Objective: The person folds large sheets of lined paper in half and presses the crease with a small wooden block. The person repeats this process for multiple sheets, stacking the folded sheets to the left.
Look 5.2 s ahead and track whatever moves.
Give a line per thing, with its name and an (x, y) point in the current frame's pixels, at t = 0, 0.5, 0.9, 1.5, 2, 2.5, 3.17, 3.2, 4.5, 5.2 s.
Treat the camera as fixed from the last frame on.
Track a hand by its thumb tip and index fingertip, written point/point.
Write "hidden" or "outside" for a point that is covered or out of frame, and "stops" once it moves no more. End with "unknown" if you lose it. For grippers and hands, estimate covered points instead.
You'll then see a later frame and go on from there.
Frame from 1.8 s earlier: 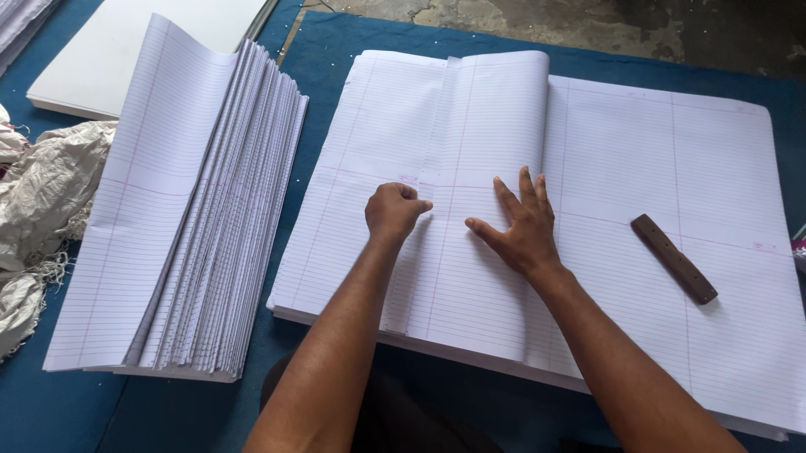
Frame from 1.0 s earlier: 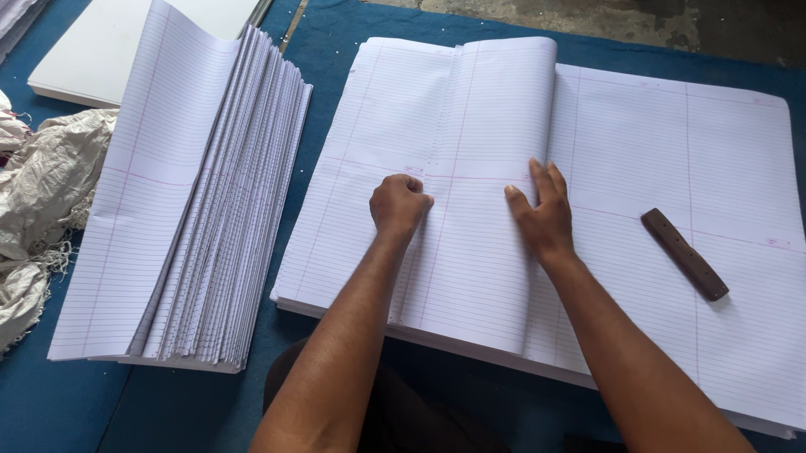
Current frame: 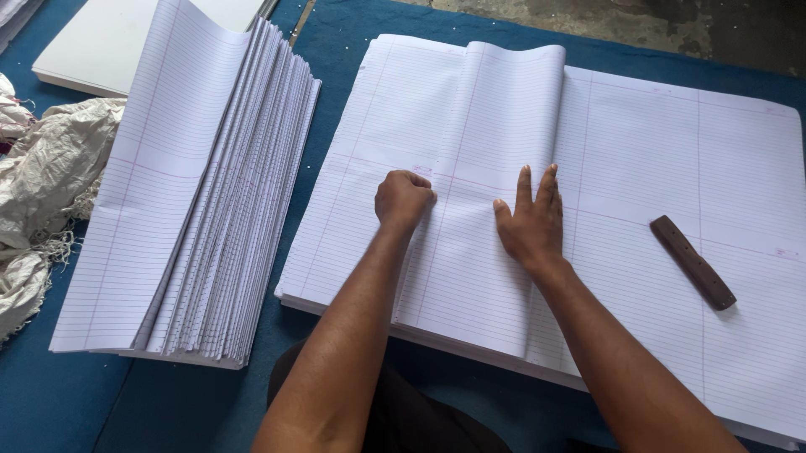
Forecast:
dark wooden block: (693, 262) (693, 262) (693, 262) (693, 262) (638, 232) (546, 238) (556, 163) (557, 159) (567, 92) (557, 157)
left hand: (432, 197)/(427, 190) (425, 195)/(425, 178) (433, 193)/(439, 192) (455, 233)/(447, 202) (459, 232)/(459, 173) (458, 231)/(455, 166) (453, 230)/(475, 160) (453, 230)/(475, 160) (452, 227)/(474, 161) (451, 231)/(472, 169)
right hand: (496, 201)/(530, 167) (495, 201)/(529, 168) (544, 198)/(558, 173) (682, 272)/(713, 252) (645, 242)/(638, 229) (546, 251)/(537, 224) (553, 178)/(555, 151) (554, 173)/(556, 148) (566, 104)/(576, 81) (554, 170)/(557, 143)

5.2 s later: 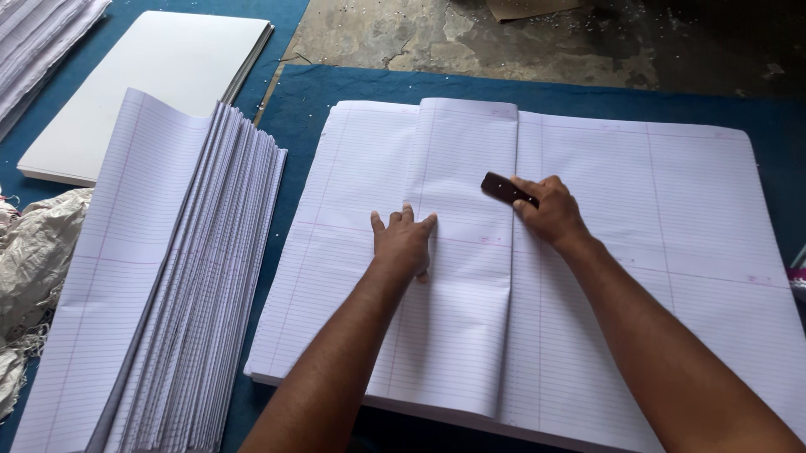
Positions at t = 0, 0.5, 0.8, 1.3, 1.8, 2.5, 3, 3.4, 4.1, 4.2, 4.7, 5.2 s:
dark wooden block: (515, 194) (507, 255) (503, 294) (501, 362) (510, 416) (673, 317) outside outside stops
bunch of lined paper sheets: (460, 249) (454, 249) (453, 247) (454, 243) (451, 243) (451, 242) (453, 238) (452, 239) (453, 246) (452, 244) (457, 238) (526, 208)
left hand: (419, 277)/(435, 213) (416, 250)/(422, 242) (414, 257)/(421, 239) (414, 267)/(422, 238) (412, 271)/(422, 234) (408, 266)/(421, 223) (414, 271)/(423, 224) (412, 273)/(422, 223) (503, 292)/(475, 242) (502, 285)/(472, 233) (479, 240)/(471, 202) (497, 176)/(491, 137)
right hand: (515, 206)/(515, 179) (507, 262)/(499, 233) (504, 298)/(492, 272) (508, 359)/(484, 337) (518, 406)/(490, 386) (654, 316)/(642, 291) outside (800, 361)/outside (727, 298)/(734, 289) (711, 296)/(716, 286) (588, 292)/(589, 279) (563, 287)/(541, 278)

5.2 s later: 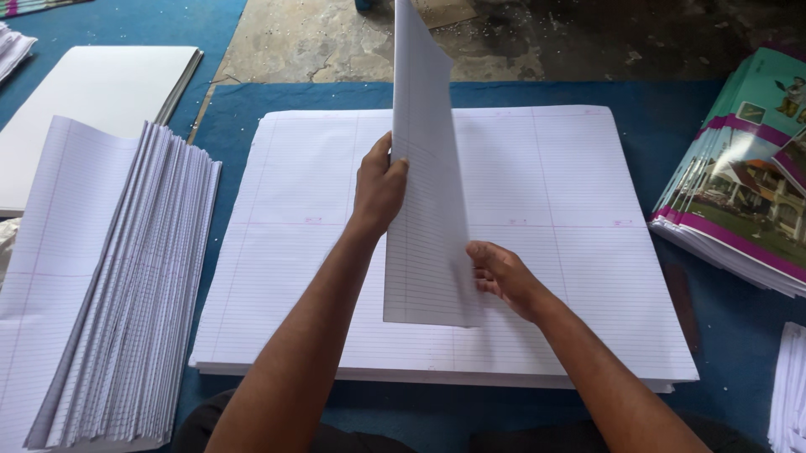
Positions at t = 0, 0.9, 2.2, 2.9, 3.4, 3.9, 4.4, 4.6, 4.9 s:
bunch of lined paper sheets: (427, 182) (388, 227) (32, 252) (60, 281) (73, 276) (41, 283) stops
left hand: (404, 160)/(398, 129) (360, 242)/(334, 234) outside (37, 297)/(5, 280) (46, 296)/(11, 281) (210, 211)/(201, 188) (367, 279)/(364, 261) (412, 282)/(393, 261) (450, 280)/(441, 262)
right hand: (471, 249)/(464, 250) (414, 269)/(428, 260) (37, 332)/(87, 282) (68, 349)/(115, 285) (72, 342)/(116, 290) (269, 274)/(279, 259) (401, 288)/(402, 259) (438, 290)/(439, 260) (496, 286)/(496, 256)

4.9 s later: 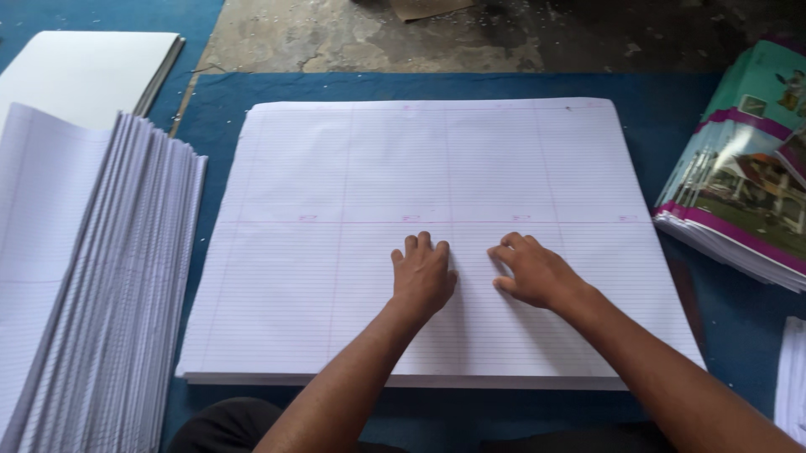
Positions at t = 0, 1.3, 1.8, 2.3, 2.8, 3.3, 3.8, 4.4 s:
bunch of lined paper sheets: (450, 223) (450, 223) (450, 223) (450, 223) (450, 223) (458, 219) (469, 216) (463, 214)
left hand: (449, 277)/(440, 258) (570, 263)/(567, 249) (574, 262)/(571, 252) (573, 262)/(571, 252) (574, 261)/(570, 251) (600, 266)/(588, 252) (617, 237)/(601, 238) (580, 197)/(582, 208)
right hand: (496, 283)/(495, 253) (656, 292)/(666, 292) (665, 291)/(671, 281) (665, 286)/(670, 280) (684, 275)/(681, 278) (683, 315)/(685, 327) (659, 340)/(690, 365) (655, 368)/(685, 367)

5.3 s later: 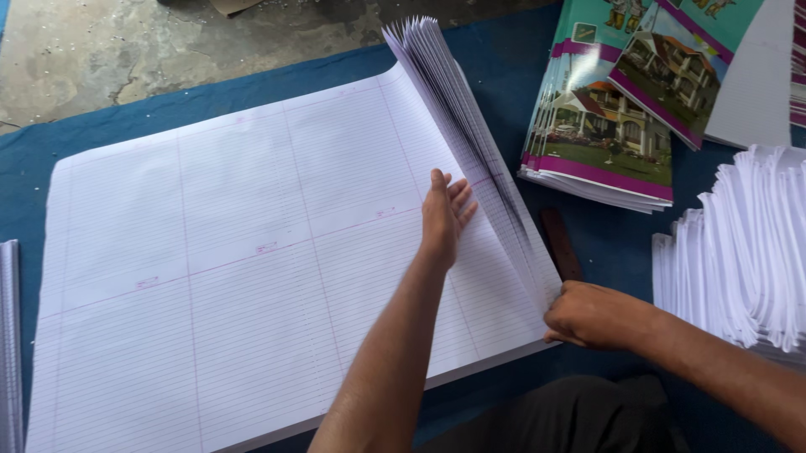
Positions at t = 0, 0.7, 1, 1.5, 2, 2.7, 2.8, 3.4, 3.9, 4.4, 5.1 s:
left hand: (435, 173)/(449, 179) (477, 173)/(450, 170) (474, 176)/(451, 170) (476, 194)/(472, 169) (482, 178)/(471, 175) (483, 199)/(447, 160) (484, 197)/(469, 162) (485, 181)/(483, 183) (479, 186)/(481, 195) (476, 185)/(479, 194) (476, 187)/(456, 160)
right hand: (543, 345)/(572, 337) (543, 344)/(570, 339) (544, 344)/(571, 339) (544, 345)/(570, 338) (543, 346)/(568, 338) (544, 347)/(570, 338) (545, 346)/(571, 338) (544, 347)/(571, 339) (548, 347)/(575, 338) (530, 241)/(550, 263) (534, 210)/(535, 223)

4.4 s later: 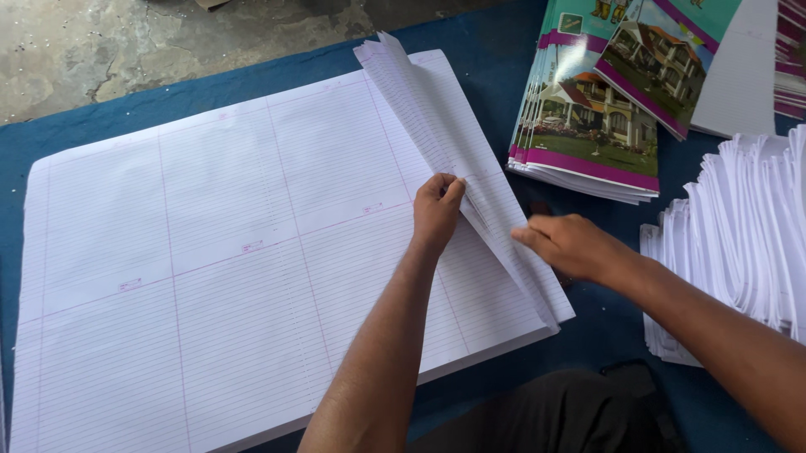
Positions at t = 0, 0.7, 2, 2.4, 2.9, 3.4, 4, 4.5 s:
bunch of lined paper sheets: (300, 237) (299, 237) (302, 237) (316, 242) (269, 258) (202, 280) (157, 288) (149, 289)
left hand: (461, 180)/(464, 189) (461, 182)/(441, 155) (415, 183)/(413, 190) (327, 211)/(325, 217) (192, 282)/(192, 286) (81, 313)/(80, 316) (19, 326)/(15, 332) (13, 330)/outside
right hand: (515, 234)/(535, 256) (519, 204)/(520, 217) (408, 223)/(431, 221) (330, 244)/(361, 252) (318, 278)/(333, 219) (272, 296)/(284, 232) (238, 300)/(254, 230) (232, 277)/(252, 227)

